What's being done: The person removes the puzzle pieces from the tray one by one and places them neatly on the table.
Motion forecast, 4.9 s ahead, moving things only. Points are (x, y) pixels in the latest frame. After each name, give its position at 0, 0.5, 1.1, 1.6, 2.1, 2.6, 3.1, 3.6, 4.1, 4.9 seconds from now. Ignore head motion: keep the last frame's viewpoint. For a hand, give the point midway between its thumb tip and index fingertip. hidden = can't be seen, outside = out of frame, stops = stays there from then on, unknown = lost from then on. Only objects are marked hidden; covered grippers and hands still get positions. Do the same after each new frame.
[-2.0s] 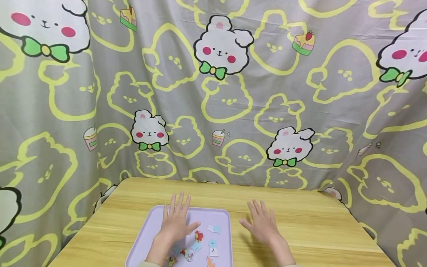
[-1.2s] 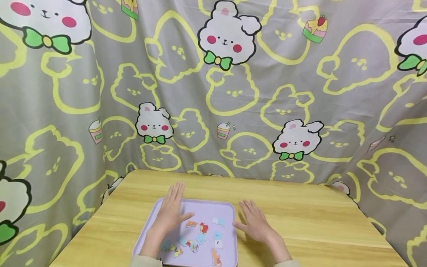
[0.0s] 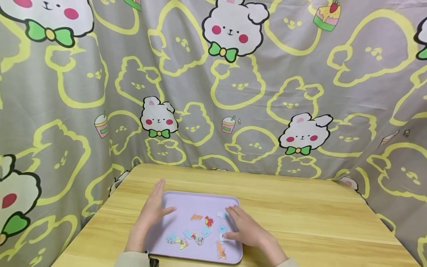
blue and white puzzle piece with a black numeral: (223, 233) (223, 233) (223, 233) (223, 233) (223, 232) (223, 230) (219, 225) (221, 217) (224, 216) (237, 215)
left hand: (169, 196) (160, 201) (158, 208) (157, 213) unknown
right hand: (225, 224) (224, 228) (223, 231) (222, 233) (222, 233) (222, 232) (219, 226) (220, 220) (223, 219) (236, 218)

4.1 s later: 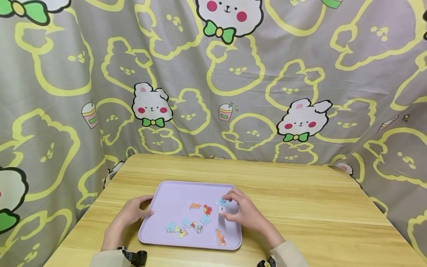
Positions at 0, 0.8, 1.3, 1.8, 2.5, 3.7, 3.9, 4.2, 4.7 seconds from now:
blue and white puzzle piece with a black numeral: (222, 205) (235, 205) (242, 204) (247, 204) (247, 205) stops
right hand: (221, 209) (235, 207) (242, 207) (246, 206) (246, 209) (247, 211) (247, 211) (247, 211) (244, 208)

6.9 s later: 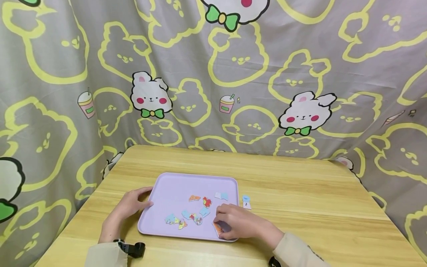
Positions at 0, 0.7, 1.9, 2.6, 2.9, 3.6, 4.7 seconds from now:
long orange puzzle piece: (219, 230) (218, 230) (218, 211) (224, 206) (228, 205) (241, 202) (256, 202)
right hand: (217, 232) (218, 233) (219, 215) (226, 210) (229, 208) (242, 206) (257, 205)

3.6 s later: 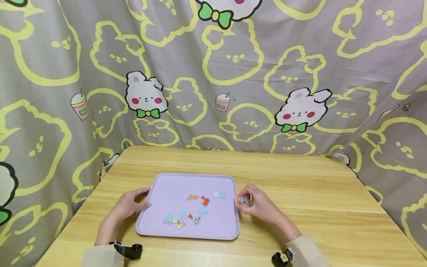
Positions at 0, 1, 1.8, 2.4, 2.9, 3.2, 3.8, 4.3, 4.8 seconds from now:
long orange puzzle piece: (238, 200) (254, 200) (254, 201) (255, 202) hidden hidden hidden hidden hidden
right hand: (239, 204) (255, 203) (257, 204) (256, 205) (246, 199) (238, 195) (224, 197) (224, 198) (223, 201)

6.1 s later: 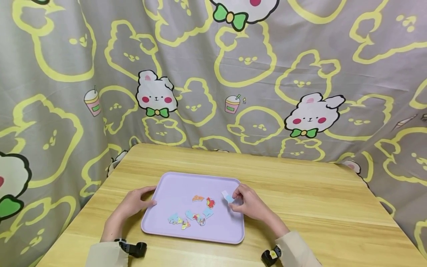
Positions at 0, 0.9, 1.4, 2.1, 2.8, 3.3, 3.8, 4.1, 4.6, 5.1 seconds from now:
plain white and light blue puzzle piece: (228, 197) (238, 198) (246, 200) (254, 201) (266, 204) (271, 206) stops
right hand: (232, 204) (243, 206) (250, 207) (259, 210) (271, 212) (276, 214) (276, 214) (275, 214) (275, 213) (264, 209)

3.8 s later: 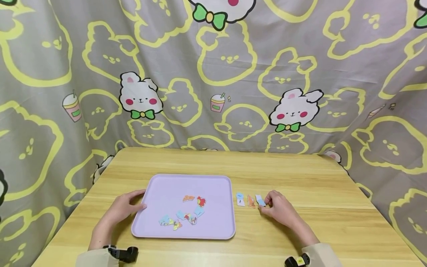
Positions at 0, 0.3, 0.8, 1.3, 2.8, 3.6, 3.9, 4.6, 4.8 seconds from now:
right hand: (264, 207) (264, 207) (263, 206) (253, 203) (205, 214) (190, 220) stops

